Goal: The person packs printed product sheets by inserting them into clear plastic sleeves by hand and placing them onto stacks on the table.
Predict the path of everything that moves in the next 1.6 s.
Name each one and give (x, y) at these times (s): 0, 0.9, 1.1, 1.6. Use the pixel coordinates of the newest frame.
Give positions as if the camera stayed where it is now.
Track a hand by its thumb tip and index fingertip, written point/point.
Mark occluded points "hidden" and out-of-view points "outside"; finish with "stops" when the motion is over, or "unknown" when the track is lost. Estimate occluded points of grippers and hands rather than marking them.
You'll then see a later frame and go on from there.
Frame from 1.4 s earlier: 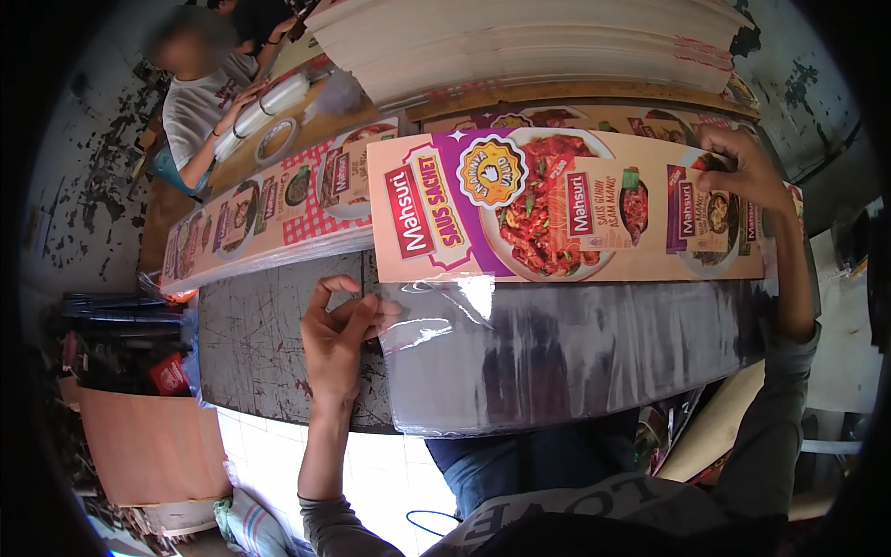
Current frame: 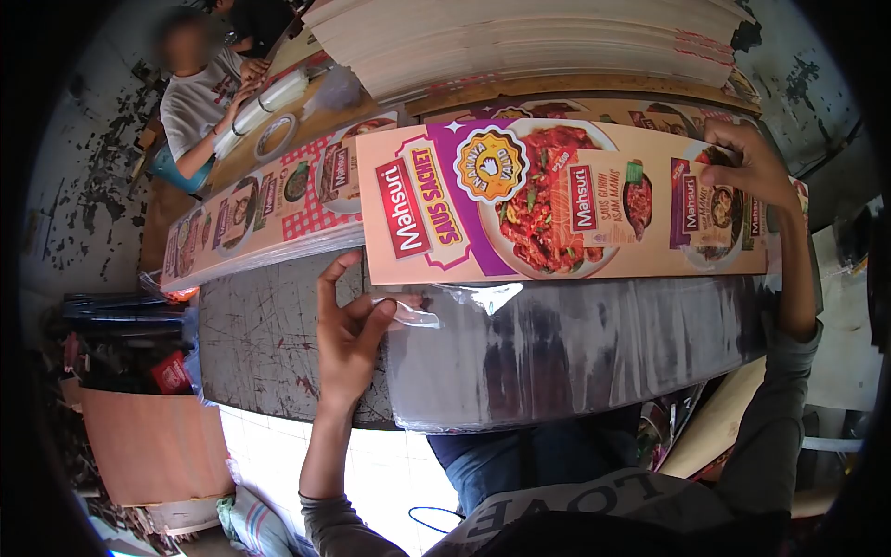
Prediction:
left hand: (389, 300)/(359, 260) (384, 309)/(373, 276) (386, 310)/(386, 289) (379, 302)/(383, 282)

